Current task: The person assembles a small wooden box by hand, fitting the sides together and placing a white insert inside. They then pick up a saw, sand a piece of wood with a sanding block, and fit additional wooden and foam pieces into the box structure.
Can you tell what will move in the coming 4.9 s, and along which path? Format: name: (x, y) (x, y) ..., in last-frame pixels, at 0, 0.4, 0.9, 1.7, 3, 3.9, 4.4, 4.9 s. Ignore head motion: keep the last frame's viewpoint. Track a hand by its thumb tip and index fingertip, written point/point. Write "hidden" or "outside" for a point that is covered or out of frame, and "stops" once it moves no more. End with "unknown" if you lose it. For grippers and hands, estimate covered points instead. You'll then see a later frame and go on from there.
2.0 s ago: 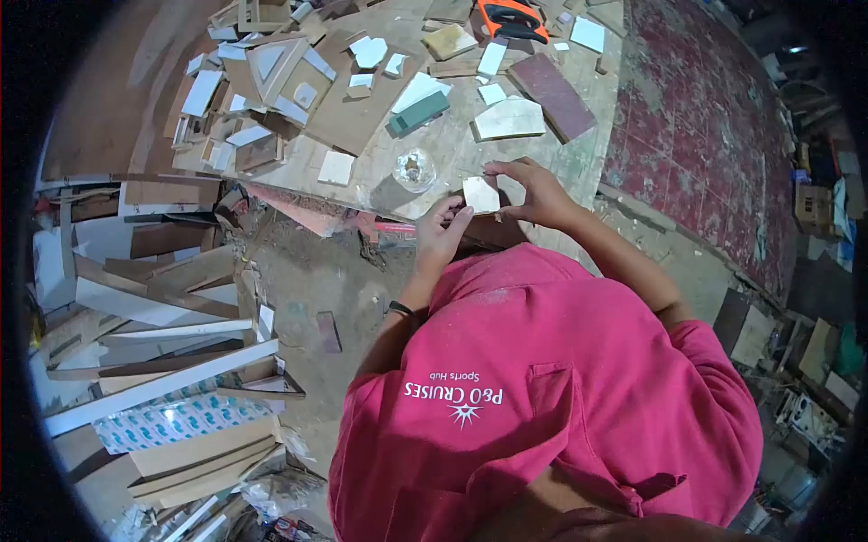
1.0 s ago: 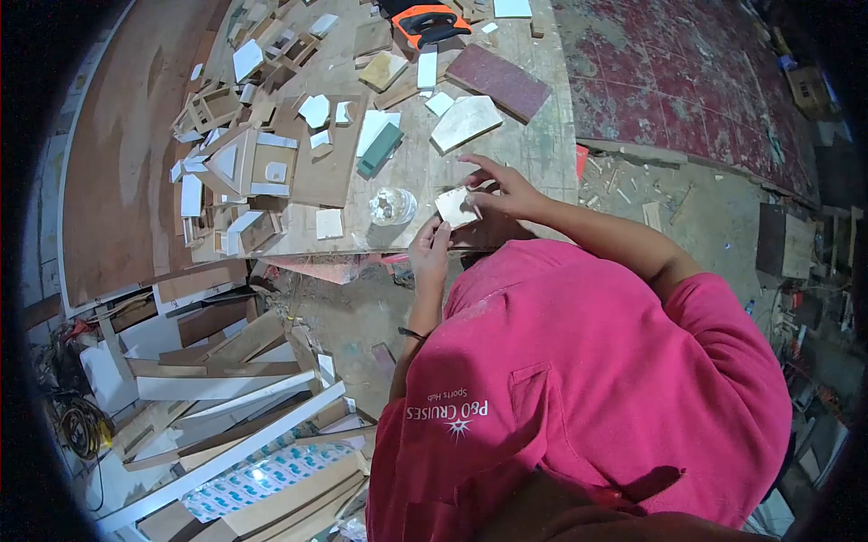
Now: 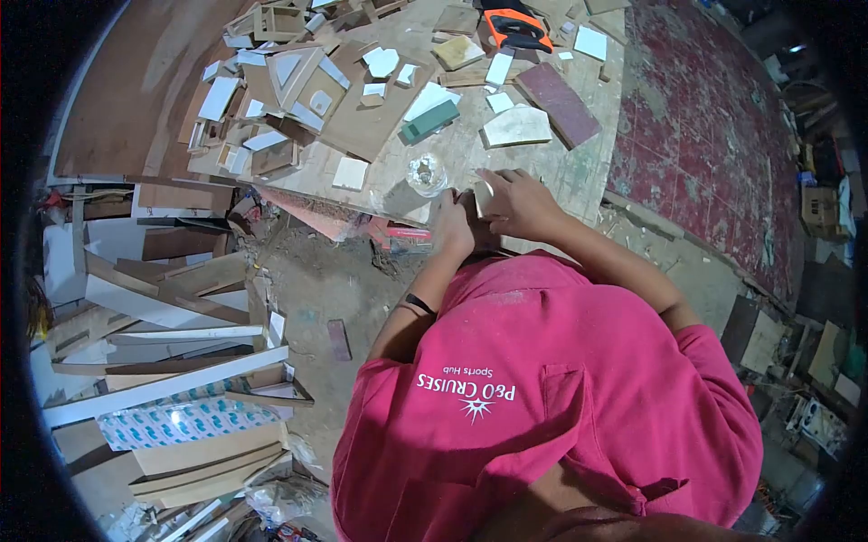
small wooden box: (469, 207) (505, 202) (511, 190) (514, 188) (499, 171) (498, 171) (508, 186) (513, 193)
small pentagonal wooden panel: (483, 199) (527, 195) (536, 175) (535, 173) (525, 162) (524, 161) (532, 174) (535, 181)
left hand: (472, 218)/(457, 194) (484, 222)/(465, 185) (499, 220)/(490, 188) (514, 216)/(492, 176) (483, 175)/(476, 170) (471, 179)/(465, 170) (486, 200)/(477, 185) (489, 197)/(483, 190)
right hand: (498, 220)/(483, 171) (536, 217)/(521, 169) (540, 198)/(524, 159) (540, 182)/(536, 173) (524, 162)/(519, 160) (527, 159)/(520, 144) (539, 187)/(536, 160) (532, 170)/(528, 168)

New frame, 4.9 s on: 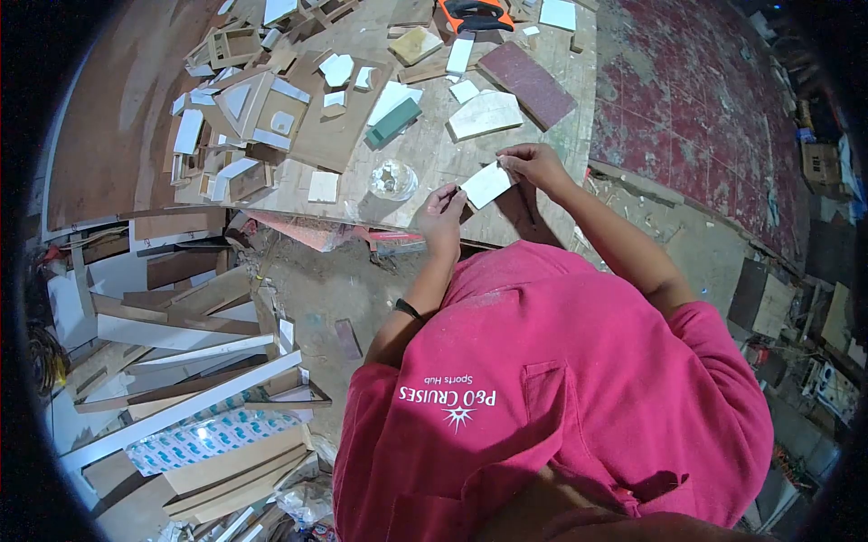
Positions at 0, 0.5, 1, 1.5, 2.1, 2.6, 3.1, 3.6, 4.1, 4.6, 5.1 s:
small wooden box: (486, 186) (485, 187) (481, 181) (477, 172) (479, 173) (472, 168) (470, 167) (479, 199) stops
small pentagonal wooden panel: (509, 171) (508, 172) (506, 166) (499, 156) (500, 156) (490, 144) (470, 122) (470, 172) stops
left hand: (461, 194)/(455, 187) (463, 192)/(456, 189) (467, 208)/(445, 180) (484, 202)/(449, 152) (480, 199)/(454, 159) (470, 201)/(463, 175) (481, 233)/(436, 159) (480, 230)/(446, 169) (489, 229)/(453, 169) (489, 229)/(452, 169) (482, 231)/(452, 171)
right hand: (503, 160)/(499, 157) (501, 158)/(499, 157) (511, 184)/(502, 151) (501, 157)/(503, 150) (499, 155)/(508, 159) (504, 131)/(504, 152) (495, 226)/(498, 114) (506, 225)/(485, 159) (511, 227)/(488, 161) (494, 191)/(476, 149) (478, 176)/(471, 173)

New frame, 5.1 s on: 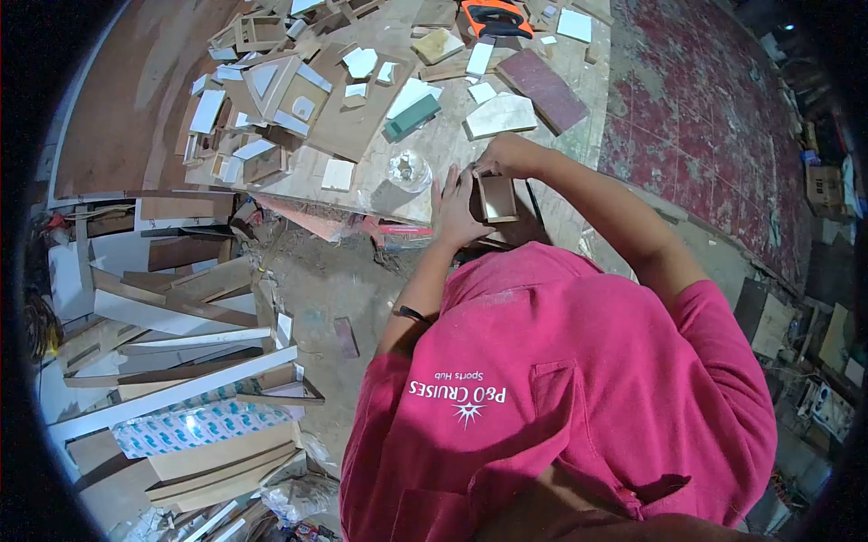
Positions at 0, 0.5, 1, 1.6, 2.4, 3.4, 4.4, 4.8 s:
right hand: (492, 173)/(485, 170) (497, 171)/(494, 170) (494, 177)/(493, 165) (492, 175)/(488, 166) (498, 166)/(498, 161) (498, 166)/(492, 163) (517, 175)/(504, 162) (528, 180)/(509, 151)

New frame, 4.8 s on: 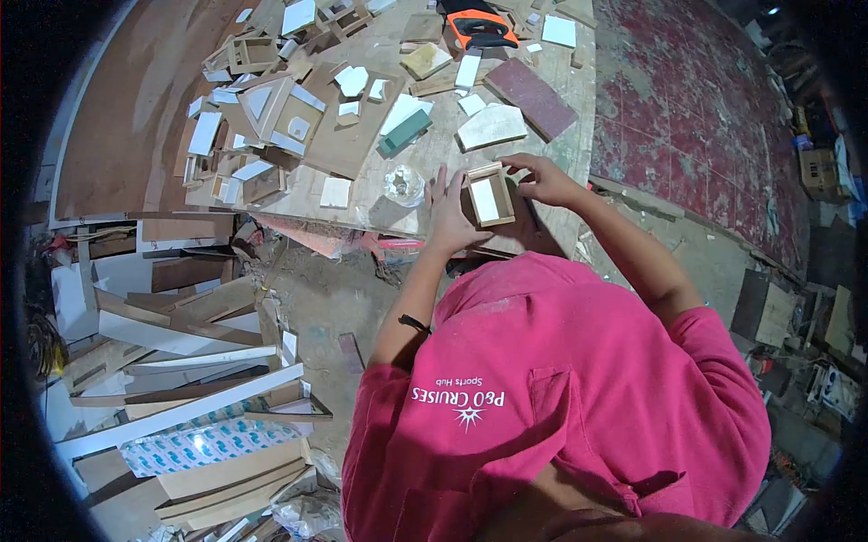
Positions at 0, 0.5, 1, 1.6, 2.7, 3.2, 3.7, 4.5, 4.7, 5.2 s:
small wooden box: (490, 199) (489, 207) (491, 204) (490, 204) (490, 204) (492, 203) (492, 203) (501, 210) (494, 208) (492, 223)
right hand: (521, 188)/(500, 161) (490, 188)/(472, 174) (496, 158)/(489, 145) (499, 162)/(497, 153) (494, 180)/(489, 174) (497, 177)/(489, 176) (517, 186)/(483, 166) (540, 197)/(505, 126) (546, 209)/(511, 115) (553, 215)/(513, 110)

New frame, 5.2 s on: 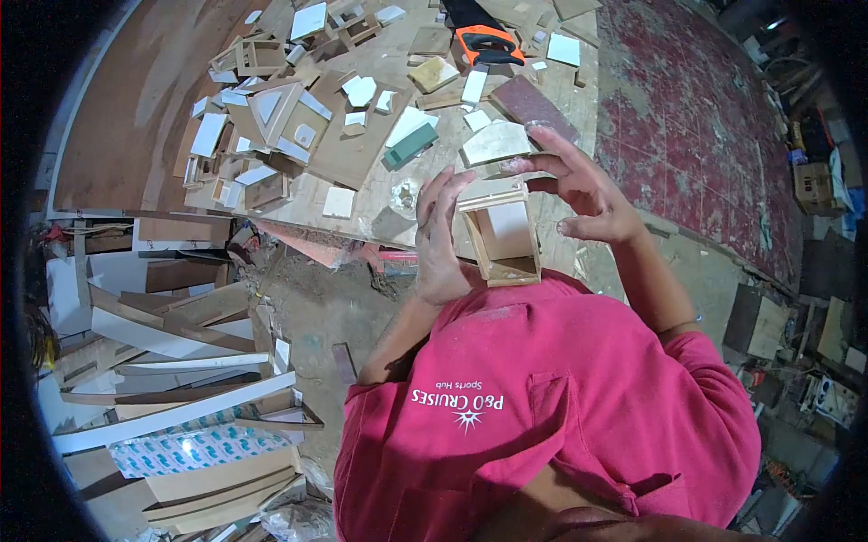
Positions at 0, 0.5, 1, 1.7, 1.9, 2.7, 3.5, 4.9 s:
small wooden box: (502, 240) (493, 246) (504, 238) (509, 230) (514, 230) (484, 223) (483, 222) (473, 214)
small pentagonal wooden panel: (491, 191) (479, 194) (484, 190) (491, 181) (499, 182) (473, 196) (469, 198) (458, 190)
left hand: (513, 252)/(466, 177) (505, 261)/(452, 184) (516, 255)/(458, 181) (531, 260)/(466, 176) (517, 246)/(475, 177) (488, 251)/(453, 196) (489, 246)/(450, 195) (487, 238)/(443, 192)
right hand: (563, 234)/(528, 131) (555, 231)/(524, 128) (531, 214)/(510, 141) (530, 197)/(506, 161) (522, 193)/(513, 170) (487, 207)/(476, 180) (476, 194)/(470, 189) (496, 224)/(469, 163)

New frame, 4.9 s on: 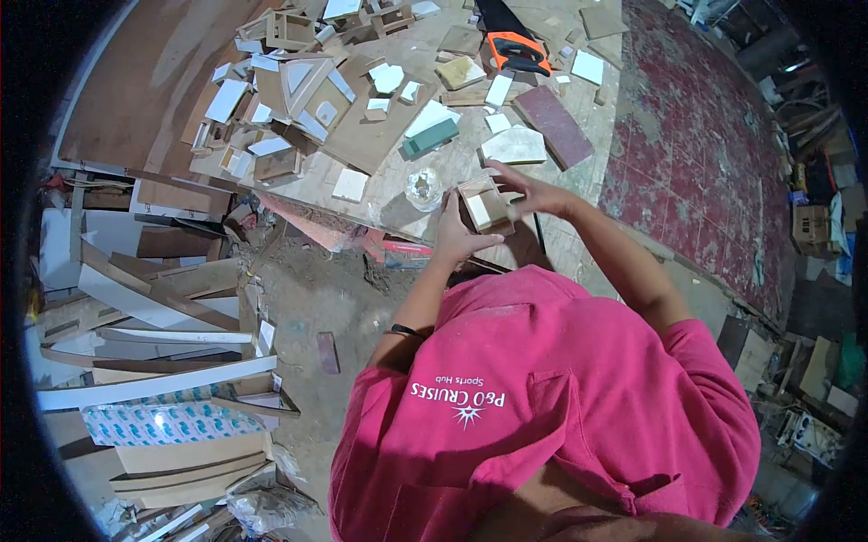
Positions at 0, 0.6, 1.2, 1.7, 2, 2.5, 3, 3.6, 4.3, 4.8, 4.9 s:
small wooden box: (487, 211) (501, 207) (496, 212) (494, 211) (490, 207) (484, 206) (488, 219) (489, 219) (487, 210) (488, 230) (487, 231)
small pentagonal wooden panel: (476, 186) (495, 173) (501, 186) (505, 185) (505, 180) (517, 174) (545, 187) (548, 195) (532, 181) (545, 217) (544, 217)
left hand: (497, 238)/(458, 187) (510, 245)/(481, 175) (502, 251)/(469, 190) (504, 241)/(477, 201) (497, 235)/(469, 198) (460, 214)/(492, 190) (454, 221)/(496, 193) (458, 220)/(498, 197) (459, 219)/(493, 189) (452, 233)/(505, 211) (455, 230)/(506, 211)
right hand: (511, 222)/(488, 162) (521, 244)/(511, 154) (515, 199)/(506, 171) (508, 183)/(507, 176) (513, 176)/(508, 174) (551, 204)/(527, 169) (554, 215)/(544, 161) (558, 227)/(543, 168) (538, 211)/(534, 165) (554, 252)/(538, 184) (552, 255)/(539, 174)

